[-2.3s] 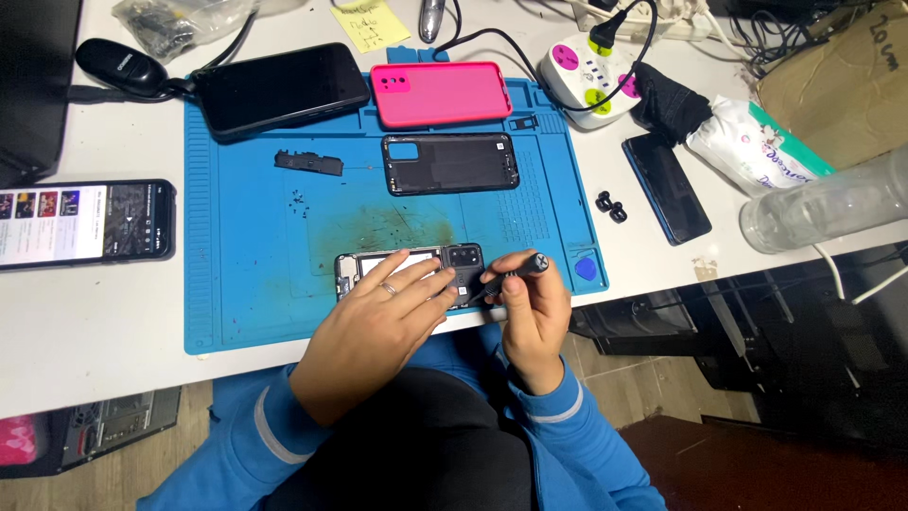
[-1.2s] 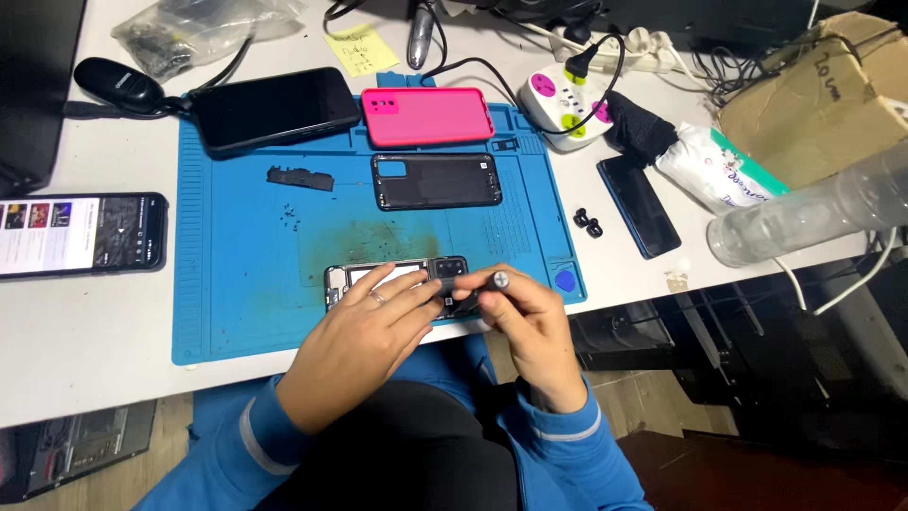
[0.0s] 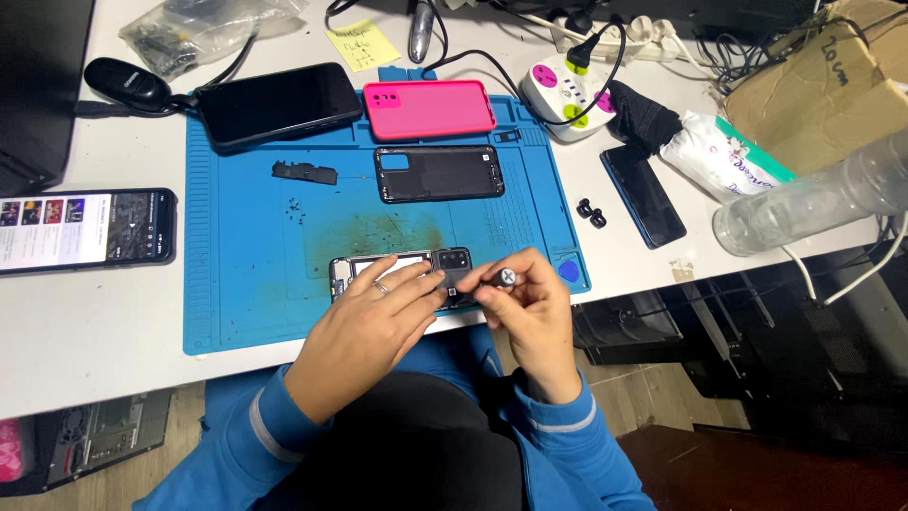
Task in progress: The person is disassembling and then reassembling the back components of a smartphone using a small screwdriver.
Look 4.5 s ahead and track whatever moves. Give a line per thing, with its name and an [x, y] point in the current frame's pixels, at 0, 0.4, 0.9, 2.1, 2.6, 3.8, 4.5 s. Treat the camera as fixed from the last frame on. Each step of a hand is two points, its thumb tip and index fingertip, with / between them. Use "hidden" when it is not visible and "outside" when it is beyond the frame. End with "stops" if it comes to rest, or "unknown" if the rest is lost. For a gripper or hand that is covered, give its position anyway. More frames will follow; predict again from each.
small precision screwdriver: [490, 285] [499, 285] [490, 286] [492, 292] [499, 292] [530, 306] [548, 260]
left hand: [429, 317]/[444, 298] [429, 317]/[444, 296] [431, 316]/[444, 297] [430, 316]/[445, 295] [432, 317]/[447, 296] [303, 222]/[313, 223] [284, 203]/[291, 194]
right hand: [476, 291]/[499, 285] [474, 293]/[495, 264] [475, 298]/[471, 282] [493, 296]/[475, 283] [476, 302]/[477, 279] [509, 308]/[513, 295] [569, 262]/[545, 249]

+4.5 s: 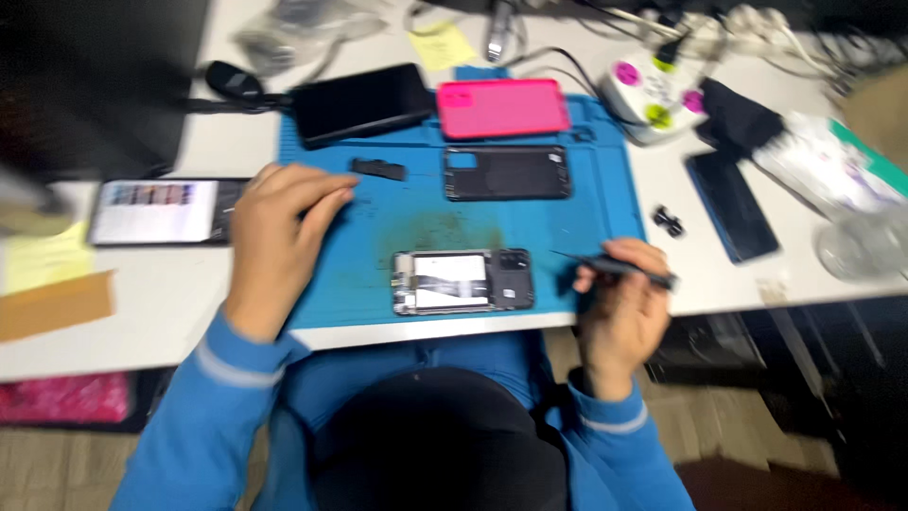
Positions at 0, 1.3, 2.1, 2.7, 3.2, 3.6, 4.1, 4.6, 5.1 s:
small precision screwdriver: [617, 268] [589, 275] [569, 294] [572, 282] [565, 274] [566, 282] [572, 288] [579, 280] [580, 279]
left hand: [357, 196]/[364, 188] [495, 329]/[514, 307] [492, 332]/[513, 307] [492, 329]/[512, 307] [498, 331]/[516, 306] [505, 332]/[517, 308] [508, 319]/[510, 314] [509, 321]/[514, 308] [515, 323]/[525, 301]
right hand: [641, 273]/[614, 257] [592, 270]/[570, 271] [560, 300]/[544, 299] [573, 280]/[560, 279] [567, 278]/[580, 279] [565, 287]/[539, 268] [567, 290]/[546, 283] [573, 281]/[562, 279] [576, 284]/[575, 244]

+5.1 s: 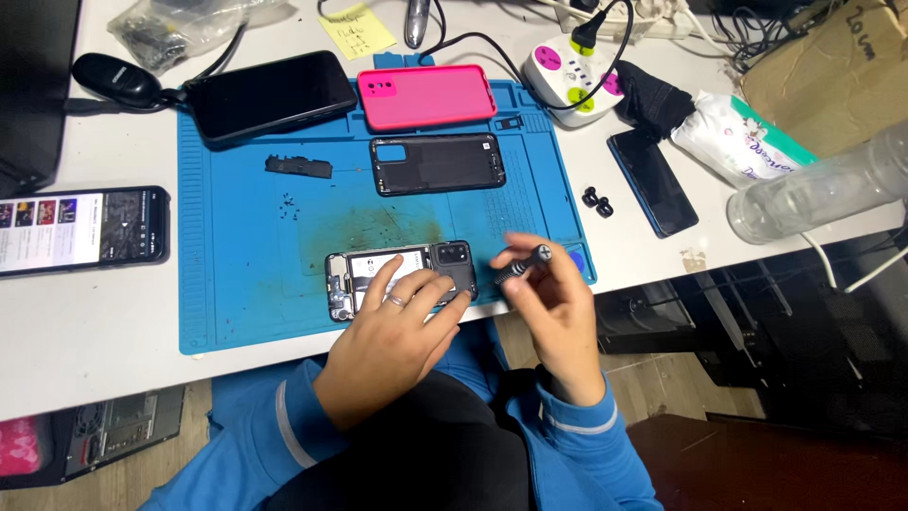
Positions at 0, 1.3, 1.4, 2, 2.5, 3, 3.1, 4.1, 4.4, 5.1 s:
small precision screwdriver: [516, 268] [526, 261] [530, 265] [536, 306] [540, 300] [544, 277] [545, 274] [523, 248] [520, 248] [496, 262]
left hand: [458, 318]/[466, 295] [455, 319]/[466, 297] [455, 319]/[466, 297] [456, 319]/[468, 296] [462, 316]/[466, 286] [297, 219]/[306, 213] [284, 210]/[292, 201] [455, 334]/[469, 306] stops
right hand: [513, 274]/[509, 234] [521, 263]/[519, 245] [526, 265]/[526, 253] [535, 305]/[541, 299] [539, 298]/[544, 289] [538, 274]/[542, 270] [541, 273]/[545, 268] [521, 242]/[514, 244] [512, 243]/[507, 247] [498, 262]/[496, 260]

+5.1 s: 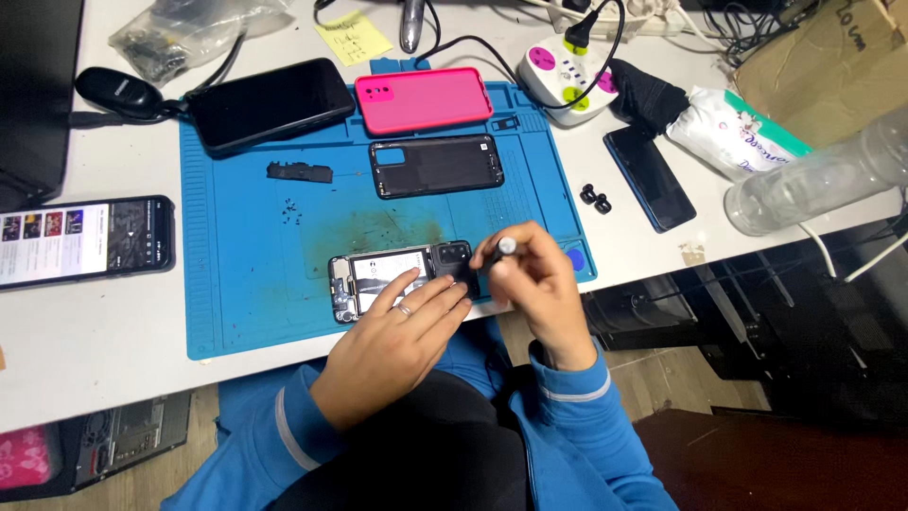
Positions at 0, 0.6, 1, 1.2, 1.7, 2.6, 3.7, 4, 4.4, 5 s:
small precision screwdriver: [495, 258] [512, 254] [521, 255] [514, 251] [510, 253] [517, 255] [534, 258] [538, 255] [535, 255] [540, 264]
left hand: [452, 329]/[469, 305] [448, 330]/[468, 303] [452, 330]/[469, 302] [453, 330]/[470, 301] [447, 330]/[467, 303] [445, 326]/[467, 299] [444, 327]/[466, 302] [446, 326]/[468, 301] [452, 329]/[471, 300] [453, 311]/[462, 279]
right hand: [497, 258]/[496, 257] [502, 249]/[495, 250] [502, 256]/[511, 252] [505, 255]/[494, 238] [520, 247]/[497, 241] [518, 255]/[513, 237] [518, 261]/[513, 247] [522, 256]/[518, 244] [522, 257]/[516, 244] [529, 262]/[523, 250]

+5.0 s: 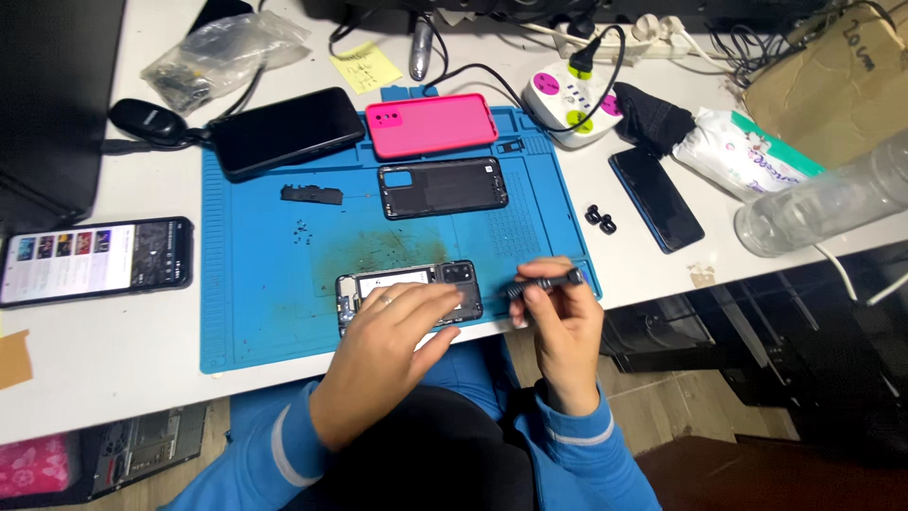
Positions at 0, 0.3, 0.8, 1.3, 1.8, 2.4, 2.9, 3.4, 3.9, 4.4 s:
small precision screwdriver: [539, 285] [526, 297] [545, 263] [542, 262] [540, 263] [537, 262] [546, 261] [545, 265] [496, 378] [483, 372]
left hand: [454, 331]/[462, 300] [454, 314]/[462, 308] [287, 208]/[287, 204] [276, 177]/[272, 207] [265, 220]/[294, 214] [247, 212]/[277, 216] [396, 306]/[406, 265] [449, 330]/[457, 262] [457, 319]/[449, 280] [459, 320]/[451, 280]
right hand: [528, 283]/[523, 271] [523, 299]/[516, 283] [544, 255]/[539, 243] [545, 254]/[538, 244] [544, 255]/[536, 242] [543, 253]/[535, 241] [558, 256]/[545, 243] [555, 257]/[538, 247] [485, 383]/[490, 371] [479, 378]/[474, 384]

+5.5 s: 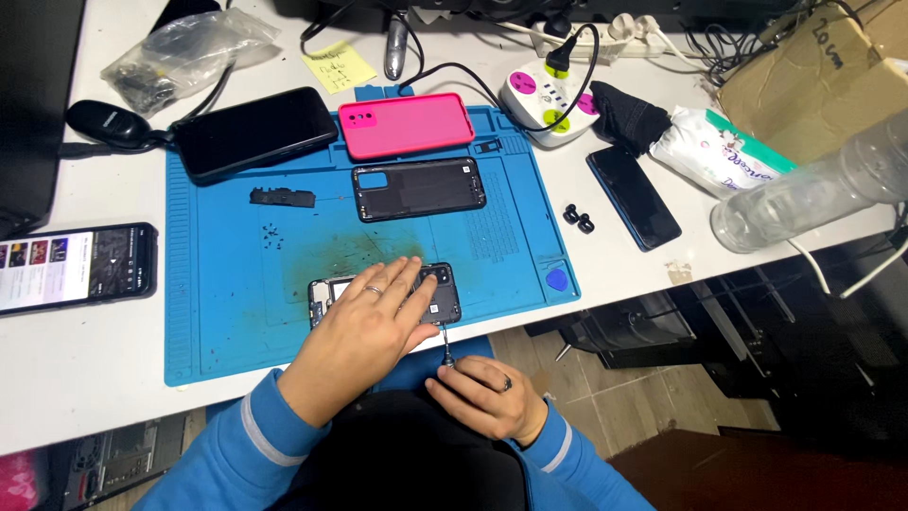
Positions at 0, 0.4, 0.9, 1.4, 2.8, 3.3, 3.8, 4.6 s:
small precision screwdriver: [450, 363] [450, 368] [450, 363] [454, 373] [510, 340] [495, 230] [476, 237] [466, 251]
left hand: [439, 331]/[433, 278] [437, 325]/[431, 278] [435, 327]/[431, 279] [437, 328]/[433, 281] [435, 329]/[422, 242] [433, 332]/[422, 249] stops
right hand: [445, 381]/[431, 382] [451, 390]/[439, 394] [451, 385]/[435, 382] [455, 402]/[435, 389] [493, 361]/[492, 336] [497, 214]/[483, 217] [480, 227]/[470, 232] [470, 250]/[465, 247]

